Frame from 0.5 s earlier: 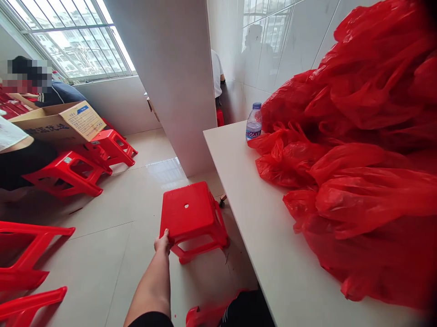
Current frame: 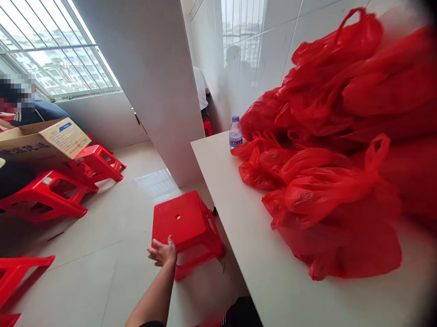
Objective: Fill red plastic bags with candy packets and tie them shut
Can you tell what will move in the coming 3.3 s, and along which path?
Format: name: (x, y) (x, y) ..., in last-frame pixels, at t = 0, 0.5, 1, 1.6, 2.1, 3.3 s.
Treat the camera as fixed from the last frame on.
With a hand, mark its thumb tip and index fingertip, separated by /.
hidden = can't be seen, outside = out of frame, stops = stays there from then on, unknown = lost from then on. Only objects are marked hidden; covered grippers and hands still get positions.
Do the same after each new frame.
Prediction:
left hand: (169, 235)/(162, 237) (239, 196)/(209, 176) unknown

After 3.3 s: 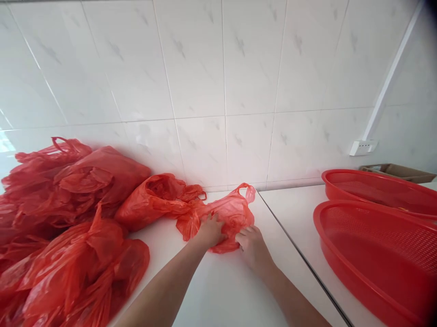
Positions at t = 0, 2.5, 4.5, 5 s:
red plastic bag: (225, 223) (238, 226) (240, 218) (240, 218)
left hand: (225, 232)/(223, 223) (216, 223)/(225, 225) (217, 229)/(211, 208) (217, 229)/(213, 208)
right hand: (248, 244)/(241, 249) (259, 220)/(256, 219) (224, 254)/(236, 264) (239, 258)/(235, 244)

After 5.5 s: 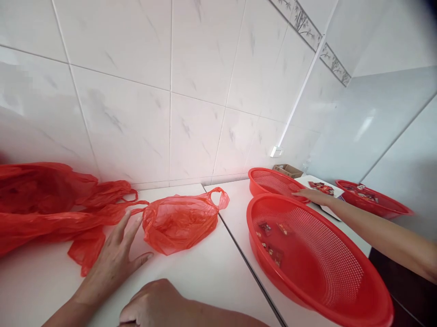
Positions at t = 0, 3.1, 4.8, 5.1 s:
handful of candy packets: (272, 242) (249, 199) (168, 225) (168, 225)
right hand: outside (241, 205)/(241, 200) (254, 208)/(248, 206) (194, 218)/(184, 224)

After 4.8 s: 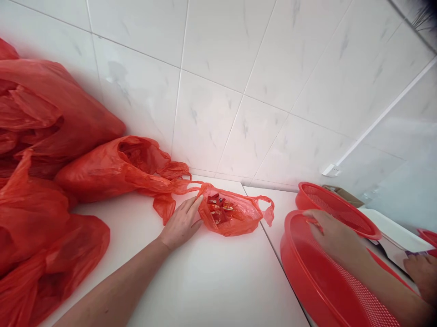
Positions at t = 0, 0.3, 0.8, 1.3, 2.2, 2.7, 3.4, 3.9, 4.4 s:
red plastic bag: (229, 213) (229, 213) (225, 214) (226, 212) (210, 217) (211, 249) (213, 240) stops
left hand: (200, 218)/(204, 196) (200, 218)/(205, 196) (198, 217)/(202, 195) (184, 205)/(192, 186) (154, 168)/(150, 173) (203, 201)/(203, 193) (204, 199)/(206, 200) (204, 194)/(202, 205) (205, 204)/(203, 204)
right hand: (312, 222)/(305, 218) (253, 211)/(242, 213) (226, 232)/(227, 235) (251, 199)/(255, 198) (252, 187)/(250, 182) (198, 218)/(194, 206) (214, 202)/(208, 205) (216, 208)/(210, 199) (214, 199)/(205, 192)

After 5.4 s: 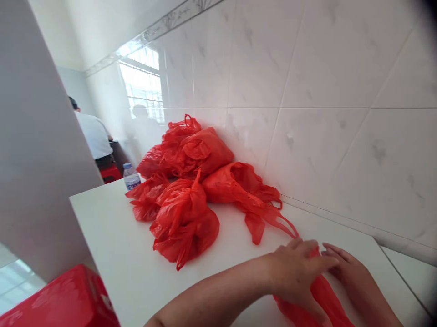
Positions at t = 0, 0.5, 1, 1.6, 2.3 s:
red plastic bag: (318, 300) (288, 270) (182, 176) (178, 186) (178, 186)
red plastic bag: (263, 216) (263, 216) (263, 216) (263, 216) (292, 226)
left hand: (326, 314)/(341, 263) (273, 250)/(299, 248) (175, 176)/(179, 163) (251, 216)/(257, 208) (261, 234)/(268, 232)

